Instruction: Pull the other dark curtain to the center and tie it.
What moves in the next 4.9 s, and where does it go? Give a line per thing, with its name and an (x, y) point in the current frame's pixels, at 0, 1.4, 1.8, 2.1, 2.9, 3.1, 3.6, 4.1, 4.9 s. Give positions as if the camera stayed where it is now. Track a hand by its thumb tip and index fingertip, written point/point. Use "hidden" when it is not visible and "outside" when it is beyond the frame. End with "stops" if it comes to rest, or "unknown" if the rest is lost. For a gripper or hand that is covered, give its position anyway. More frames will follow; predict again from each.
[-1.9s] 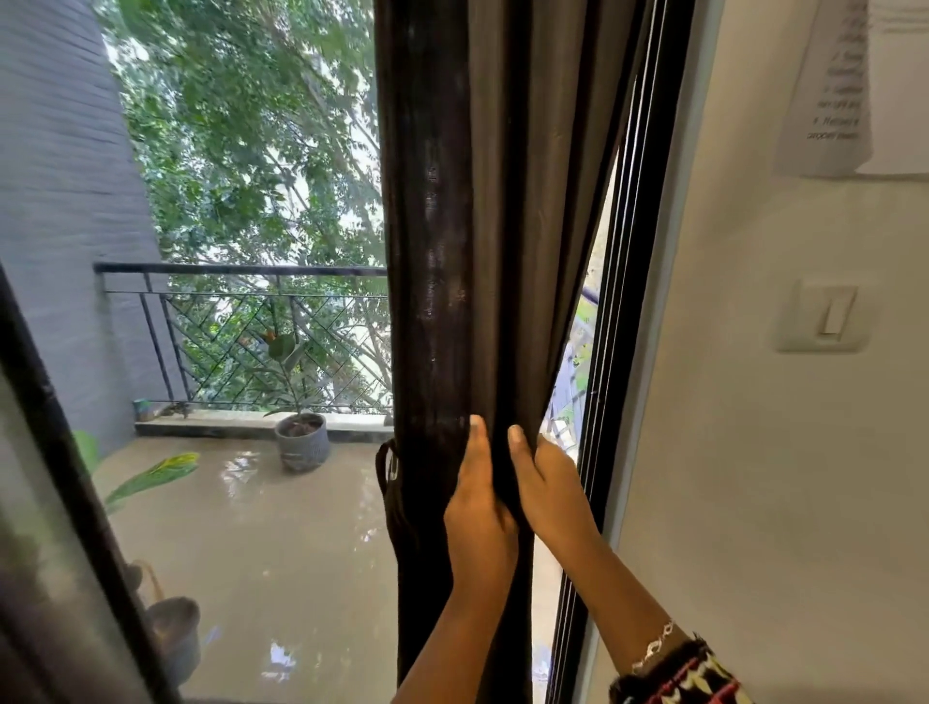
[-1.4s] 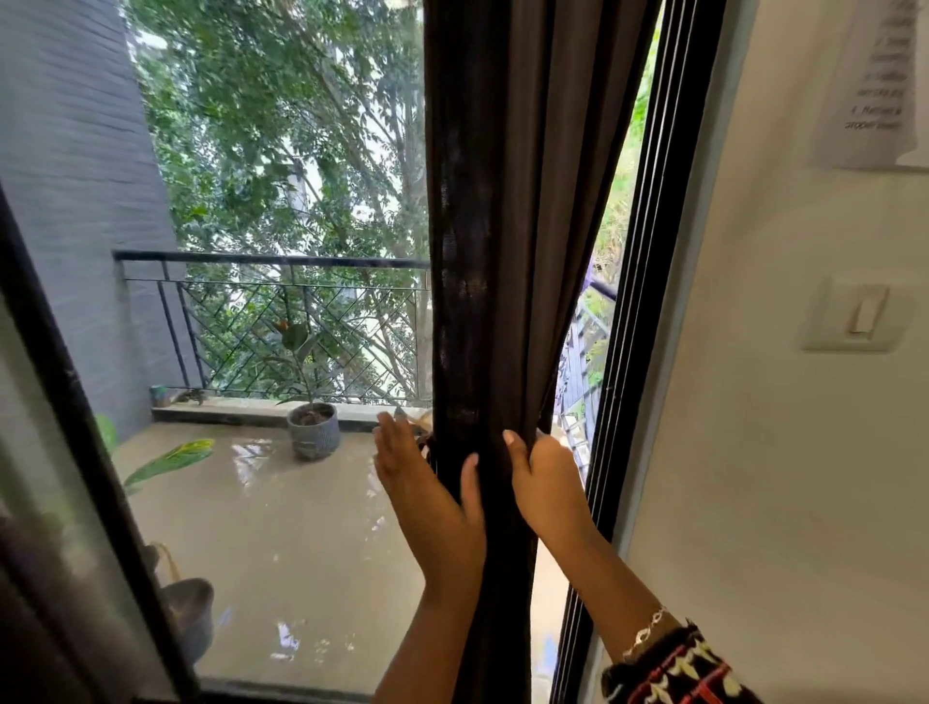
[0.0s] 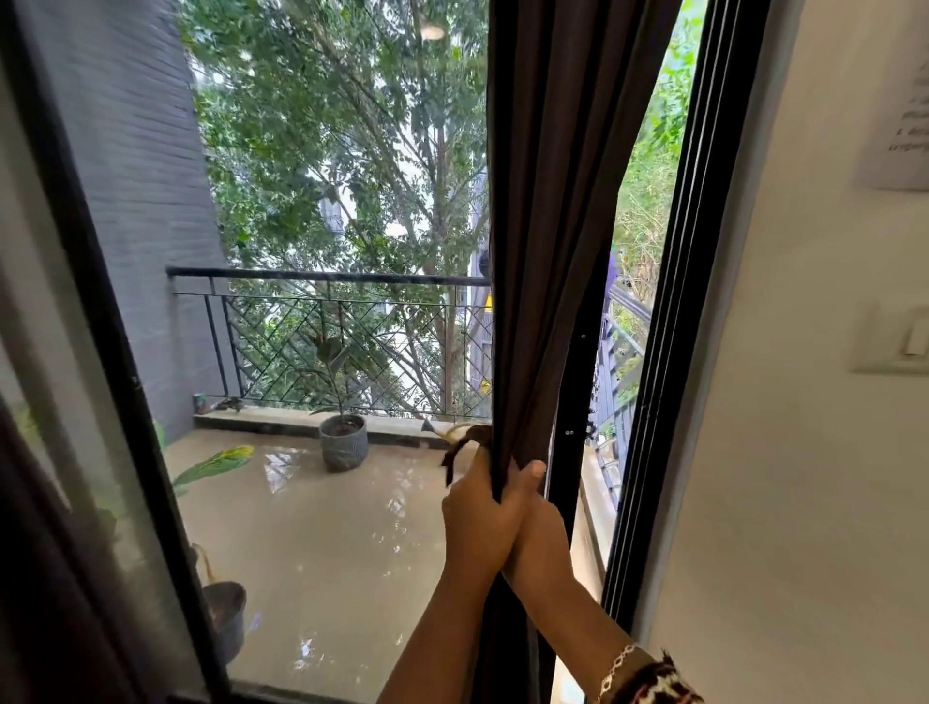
dark brown curtain: (534, 327) (516, 354) (508, 357) (488, 379) (477, 392) (477, 393) (488, 389) (488, 391) (489, 379)
dark fabric tieback: (462, 444) hidden hidden (390, 578) (386, 508) (445, 478) (424, 519) (415, 515) (465, 518)
left hand: (539, 457)/(518, 448) (495, 451)/(516, 444) (507, 456)/(510, 463) (496, 452)/(498, 460) (472, 472)/(477, 498) (473, 453)/(481, 456) (480, 441)/(486, 451) (479, 442)/(477, 477) (507, 458)/(469, 465)
right hand: (495, 489)/(488, 474) (502, 508)/(511, 457) (475, 548)/(480, 492) (525, 466)/(512, 429) (484, 466)/(462, 464) (501, 456)/(493, 481) (464, 477)/(447, 493) (464, 476)/(446, 488) (477, 497)/(451, 484)

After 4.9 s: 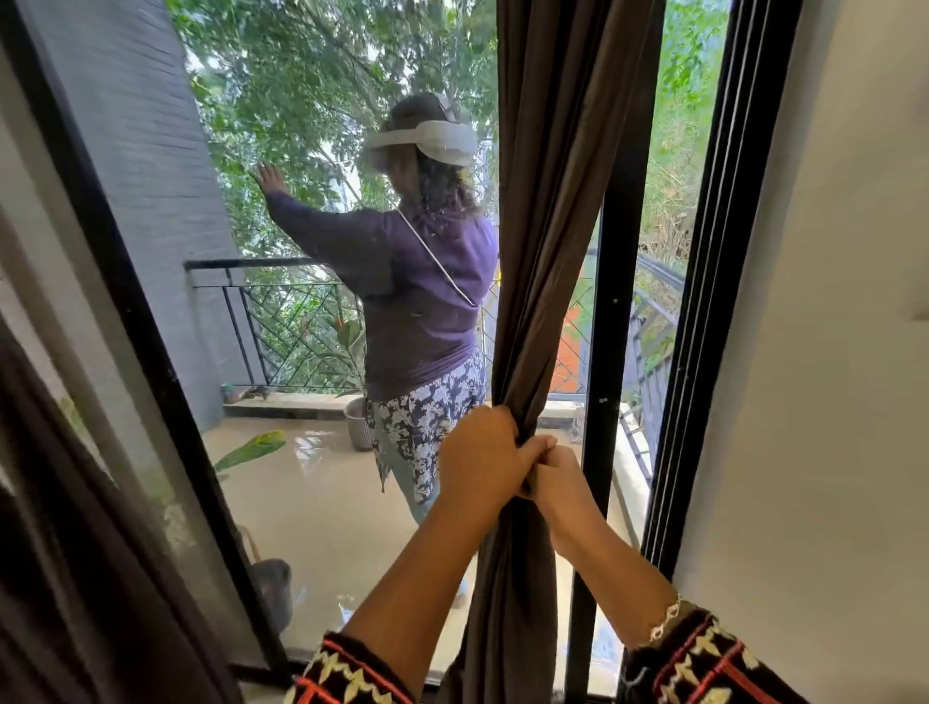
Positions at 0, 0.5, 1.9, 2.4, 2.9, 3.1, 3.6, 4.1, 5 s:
dark brown curtain: (525, 348) (542, 336) (546, 333) (542, 330) (541, 331) (539, 333) (535, 326) (531, 315) (542, 312)
dark fabric tieback: (524, 486) (540, 455) (523, 430) (527, 424) (536, 433) (534, 437) (529, 448) (519, 442) (530, 450)
left hand: (550, 426)/(511, 436) (530, 436)/(522, 439) (527, 450)/(531, 432) (532, 455)/(531, 456) (531, 447)/(530, 447) (528, 445)/(526, 444) (524, 439)/(519, 443) (511, 428)/(508, 426) (521, 444)/(520, 443)
right hand: (520, 467)/(494, 455) (531, 480)/(524, 474) (515, 399)/(531, 407) (534, 380)/(538, 409) (544, 447)/(549, 428) (541, 458)/(535, 449) (523, 465)/(526, 449) (523, 449)/(524, 455) (534, 468)/(541, 476)

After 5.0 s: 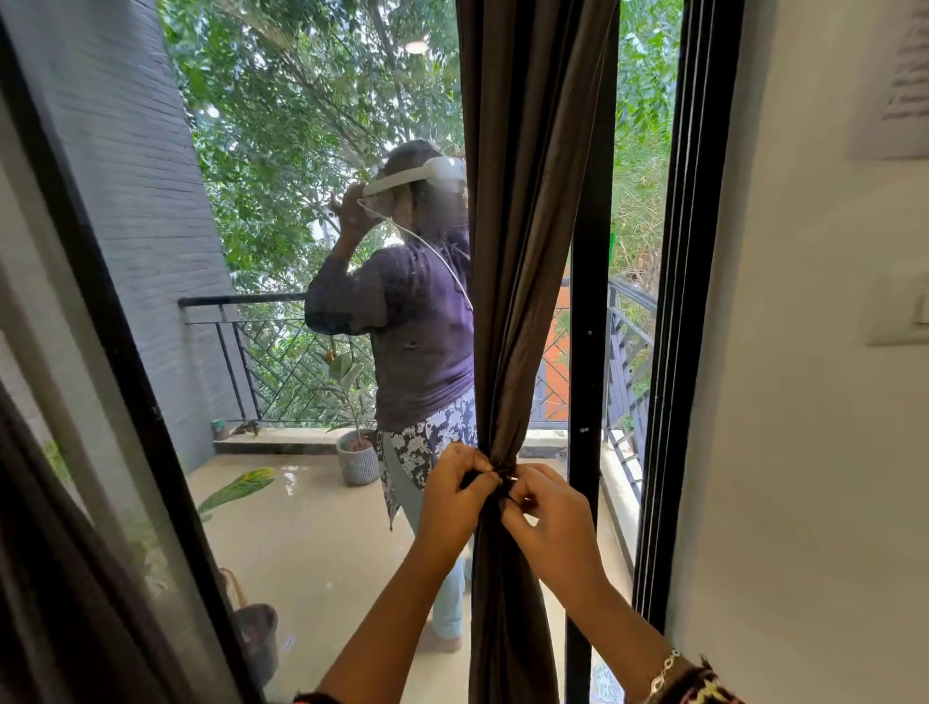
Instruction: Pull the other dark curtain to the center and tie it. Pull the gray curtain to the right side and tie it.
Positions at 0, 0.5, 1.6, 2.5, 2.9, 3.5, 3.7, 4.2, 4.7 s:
dark brown curtain: (509, 348) (518, 349) (534, 296) outside outside outside outside outside (423, 217)
dark fabric tieback: (502, 483) (505, 481) (426, 468) stops
left hand: (494, 478)/(493, 477) (484, 479)/(484, 469) (501, 413)/(490, 404) outside outside outside outside (317, 66)/(318, 22) (433, 337)/(424, 308)
right hand: (508, 502)/(514, 509) (530, 479)/(527, 485) (543, 416)/(547, 400) outside outside outside outside outside (565, 252)/(590, 192)

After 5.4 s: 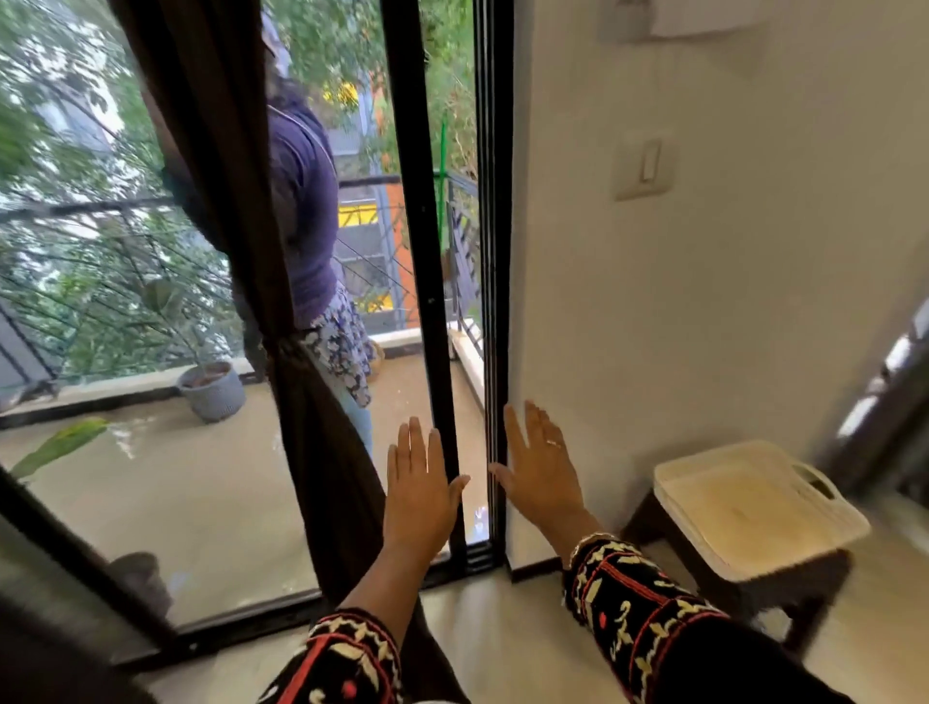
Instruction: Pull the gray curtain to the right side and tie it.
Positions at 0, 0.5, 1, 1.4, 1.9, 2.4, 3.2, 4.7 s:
left hand: (470, 498)/(436, 460) (588, 585)/(561, 528) (740, 495)/(714, 445) (826, 471)/(787, 445) outside outside outside outside
right hand: (493, 469)/(513, 408) (626, 609)/(644, 540) (781, 549)/(812, 500) (881, 498)/(921, 465) outside outside outside outside

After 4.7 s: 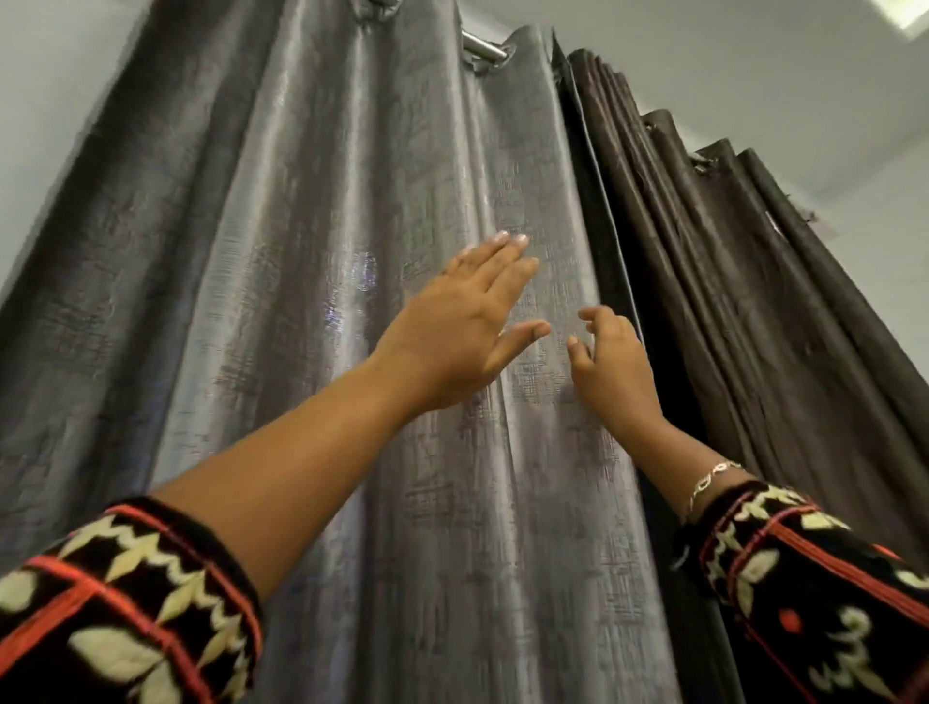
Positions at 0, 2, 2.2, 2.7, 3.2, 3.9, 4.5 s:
gray curtain: (363, 377) hidden hidden hidden hidden (380, 319) (318, 340)

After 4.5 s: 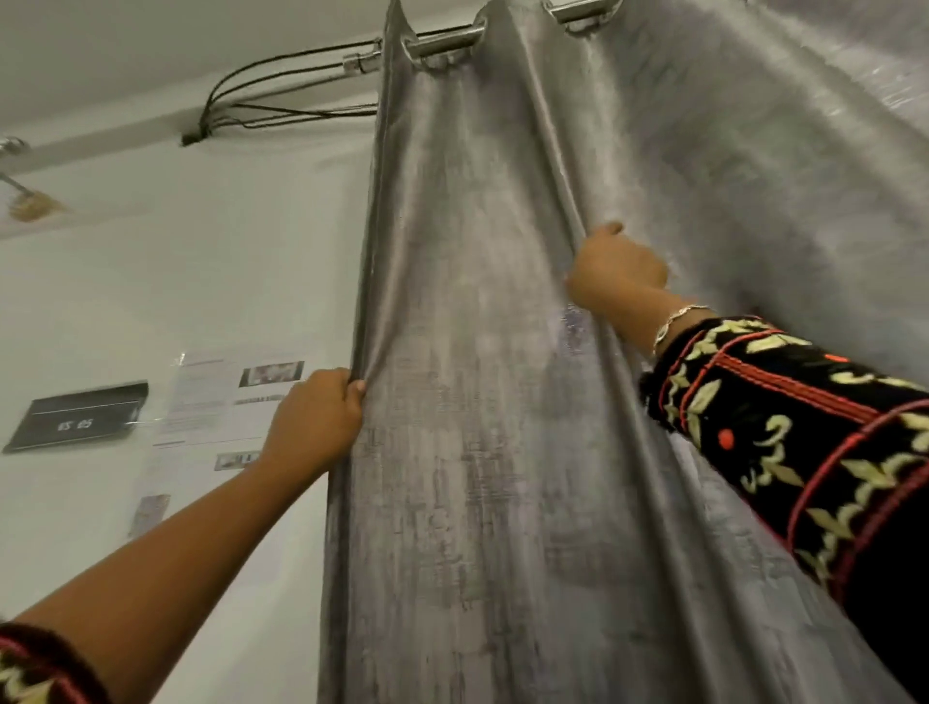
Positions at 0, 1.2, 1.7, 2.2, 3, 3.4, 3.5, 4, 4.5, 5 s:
gray curtain: (581, 363) (649, 319) (622, 316) (556, 326) (661, 314) (641, 324) (624, 327) (570, 337) (605, 323) (539, 325)
left hand: (359, 373)/(354, 403) (421, 389)/(424, 413) (398, 392)/(403, 419) (375, 394)/(383, 427) (416, 402)/(426, 428) (398, 402)/(408, 432) (387, 402)/(397, 434) (364, 399)/(372, 432) (381, 400)/(390, 434) (359, 394)/(368, 429)
right hand: (579, 278)/(611, 242) (745, 177)/(776, 133) (765, 179)/(757, 170) (548, 187)/(548, 182) (914, 184)/outside (816, 164)/(814, 181) (758, 152)/(755, 175) (568, 212)/(571, 215) (921, 182)/outside (677, 155)/(679, 159)

